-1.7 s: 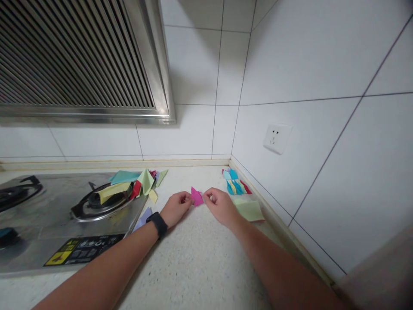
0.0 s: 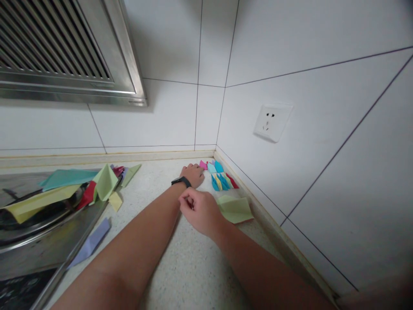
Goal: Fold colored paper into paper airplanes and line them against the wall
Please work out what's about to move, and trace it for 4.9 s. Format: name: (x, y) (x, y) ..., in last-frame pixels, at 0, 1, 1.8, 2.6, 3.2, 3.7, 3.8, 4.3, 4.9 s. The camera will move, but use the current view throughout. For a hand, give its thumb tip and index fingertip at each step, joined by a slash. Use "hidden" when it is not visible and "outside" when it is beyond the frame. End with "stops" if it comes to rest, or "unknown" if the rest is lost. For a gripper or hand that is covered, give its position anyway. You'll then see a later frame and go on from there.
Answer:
large yellow paper airplane: (43, 201) (43, 201) (43, 201) (12, 190) (149, 204) (163, 210) (166, 216) (165, 232) (164, 229)
left hand: (204, 175)/(205, 170) (190, 187)/(190, 185) (47, 192)/(51, 176) outside/(4, 180) (126, 202)/(130, 198) (145, 213)/(150, 214) (152, 221)/(158, 219) (165, 234)/(173, 229) (162, 230)/(170, 229)
right hand: (183, 201)/(182, 204) (187, 194)/(186, 197) (185, 204)/(183, 205) (185, 200)/(184, 203) (180, 209)/(177, 212) (176, 207)/(174, 204) (178, 203)/(175, 203) (167, 219)/(171, 223) (167, 221)/(170, 222)

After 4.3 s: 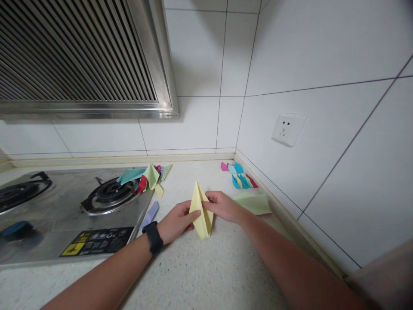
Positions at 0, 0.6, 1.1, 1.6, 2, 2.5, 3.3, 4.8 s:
large yellow paper airplane: (201, 212) (200, 209) (201, 204) (194, 209) (195, 217) (207, 200) (210, 194) (200, 199)
left hand: (202, 212)/(206, 211) (201, 209)/(204, 211) (193, 201)/(198, 204) (193, 199)/(199, 203) (195, 202)/(200, 211) (192, 199)/(195, 210) (194, 204)/(192, 205) (186, 196)/(188, 200)
right hand: (202, 204)/(204, 208) (202, 205)/(204, 207) (209, 191)/(210, 194) (207, 198)/(205, 188) (206, 201)/(201, 199) (206, 206)/(203, 202) (210, 201)/(209, 202) (216, 185)/(210, 199)

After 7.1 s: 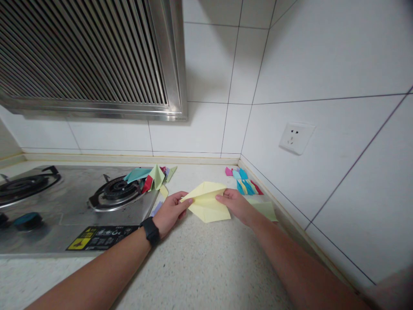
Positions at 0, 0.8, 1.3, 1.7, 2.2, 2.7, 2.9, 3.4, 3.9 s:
large yellow paper airplane: (208, 201) (211, 196) (210, 195) (214, 194) (211, 192) (211, 197) (213, 199) (224, 203) (230, 199)
left hand: (194, 199)/(194, 201) (191, 196)/(192, 198) (188, 194)/(190, 194) (186, 193)/(190, 193) (187, 194)/(189, 194) (189, 195)/(192, 195) (191, 196)/(192, 195) (196, 195)/(198, 192) (200, 201)/(201, 196)
right hand: (215, 197)/(211, 195) (220, 192)/(215, 189) (222, 189)/(219, 187) (227, 186)/(222, 185) (226, 188)/(222, 186) (229, 193)/(222, 189) (232, 195)/(225, 191) (243, 200)/(237, 195) (243, 198)/(241, 197)

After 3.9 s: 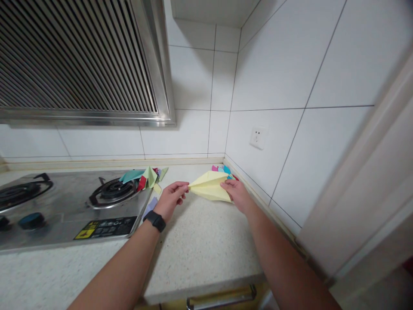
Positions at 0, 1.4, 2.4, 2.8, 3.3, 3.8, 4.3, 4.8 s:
left hand: (188, 188)/(189, 186) (198, 193)/(199, 195) (194, 187)/(195, 190) stops

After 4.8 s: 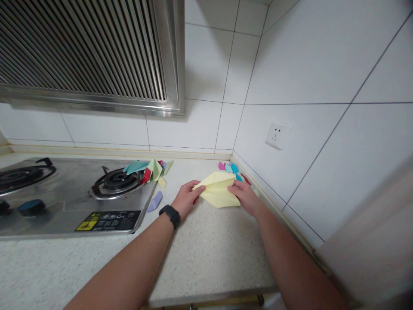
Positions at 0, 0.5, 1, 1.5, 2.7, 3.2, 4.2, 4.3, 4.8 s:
large yellow paper airplane: (218, 189) (215, 189) (214, 188) (214, 189) (224, 184) (216, 188) (232, 184) (236, 184) (248, 174)
left hand: (205, 186)/(206, 187) (203, 185)/(203, 186) (201, 185)/(202, 185) (202, 185)/(203, 185) (195, 178)/(204, 189) (195, 179)/(203, 190) (200, 185)/(207, 188) (201, 185)/(207, 189) (203, 187)/(208, 193)
right hand: (228, 188)/(224, 185) (226, 190)/(223, 188) (226, 189)/(226, 192) (225, 190)/(225, 194) (233, 184)/(230, 181) (230, 187)/(225, 184) (244, 183)/(241, 181) (248, 181)/(246, 180) (250, 175)/(245, 173)

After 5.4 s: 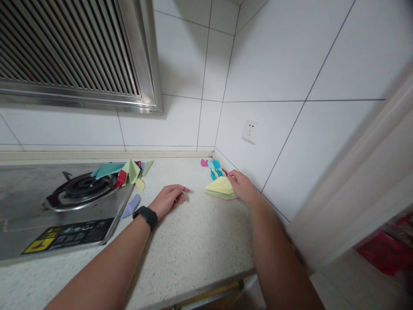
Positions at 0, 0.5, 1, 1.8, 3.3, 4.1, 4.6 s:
large yellow paper airplane: (221, 186) (219, 191) (216, 191) (214, 192) (229, 188) stops
lavender folded paper: (132, 206) (132, 206) (132, 206) (132, 206) (130, 204) (179, 185) (189, 189)
left hand: (185, 187)/(190, 192) (186, 187)/(190, 192) (186, 188)/(190, 193) (185, 189)/(190, 194) (137, 201)/(127, 197) (181, 189)/(180, 186) (187, 194)/(190, 192)
right hand: (230, 178)/(227, 179) (227, 183)/(223, 180) (219, 187)/(215, 190) (220, 189)/(216, 189) (213, 182)/(211, 183) (206, 182)/(202, 181) (195, 188)/(193, 183)

